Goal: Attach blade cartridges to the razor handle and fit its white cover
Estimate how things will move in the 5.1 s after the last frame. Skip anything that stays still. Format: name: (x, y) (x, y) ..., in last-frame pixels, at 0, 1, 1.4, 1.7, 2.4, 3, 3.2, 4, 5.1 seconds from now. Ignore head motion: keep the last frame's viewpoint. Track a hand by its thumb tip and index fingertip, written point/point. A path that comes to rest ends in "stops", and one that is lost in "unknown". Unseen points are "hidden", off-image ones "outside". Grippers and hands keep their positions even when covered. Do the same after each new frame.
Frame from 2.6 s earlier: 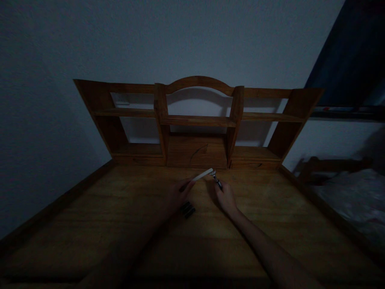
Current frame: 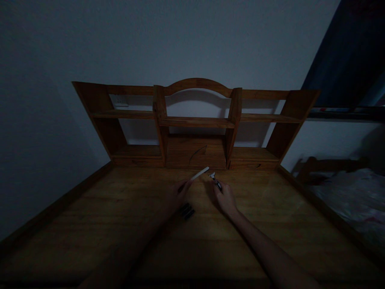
right hand: (215, 184)/(210, 184) (214, 184)/(210, 187) (212, 184)/(211, 190) (216, 180)/(215, 190) (210, 185)/(211, 195) (211, 183)/(212, 194) (211, 184)/(211, 194) (214, 183)/(209, 185) (214, 182)/(210, 181)

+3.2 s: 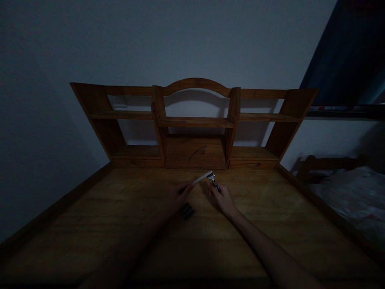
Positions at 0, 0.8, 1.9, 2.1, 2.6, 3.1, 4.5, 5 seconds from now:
right hand: (210, 184)/(211, 194) (213, 183)/(209, 185) (213, 182)/(209, 181) (213, 182)/(209, 182) (212, 184)/(208, 182) (214, 182)/(210, 180) (215, 181)/(212, 182) (215, 181)/(211, 183)

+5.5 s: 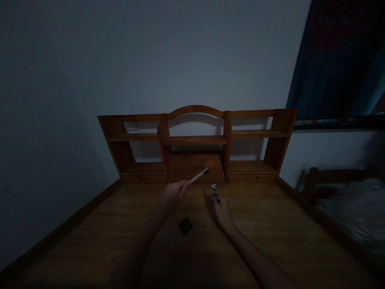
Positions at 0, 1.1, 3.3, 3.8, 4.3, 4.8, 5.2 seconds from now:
silver and black razor handle: (216, 194) (217, 194) (214, 196) (215, 196) (209, 197) (206, 201) (207, 201)
white toothbrush with dark bristles: (192, 181) (173, 205) stops
dark blade cartridge: (183, 222) (183, 222) hidden (188, 204) (195, 192) (197, 196) (197, 195)
right hand: (213, 193)/(210, 202) (213, 193)/(212, 204) (211, 195)/(207, 198) (210, 194)/(209, 203) (205, 196)/(207, 205) (202, 201)/(205, 210) (203, 200)/(208, 210)

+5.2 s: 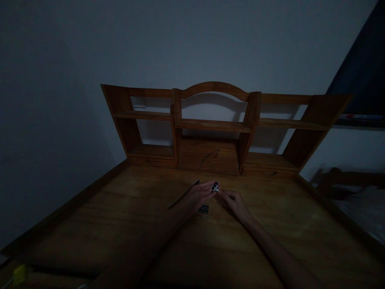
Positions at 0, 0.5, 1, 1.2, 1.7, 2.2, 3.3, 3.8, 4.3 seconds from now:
left hand: (212, 190)/(216, 182) (212, 191)/(216, 182) (213, 192)/(217, 183) (213, 192)/(217, 183) (214, 192)/(218, 185) (213, 192)/(217, 186) (219, 193)/(220, 193) (217, 195)/(219, 194) (217, 195)/(218, 189)

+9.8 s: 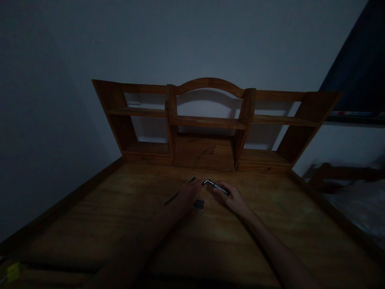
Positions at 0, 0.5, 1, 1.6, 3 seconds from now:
white toothbrush with dark bristles: (180, 191) (180, 191) (180, 191) (180, 191) (194, 194)
dark blade cartridge: (205, 182) (204, 183) (204, 184) (205, 180) (213, 182)
left hand: (201, 186)/(208, 182) (201, 187)/(209, 182) (201, 187)/(208, 183) (202, 182)/(207, 176) (200, 217)/(198, 199)
right hand: (216, 189)/(213, 188) (216, 190)/(213, 189) (217, 190)/(212, 189) (216, 191)/(214, 186) (223, 194)/(222, 190)

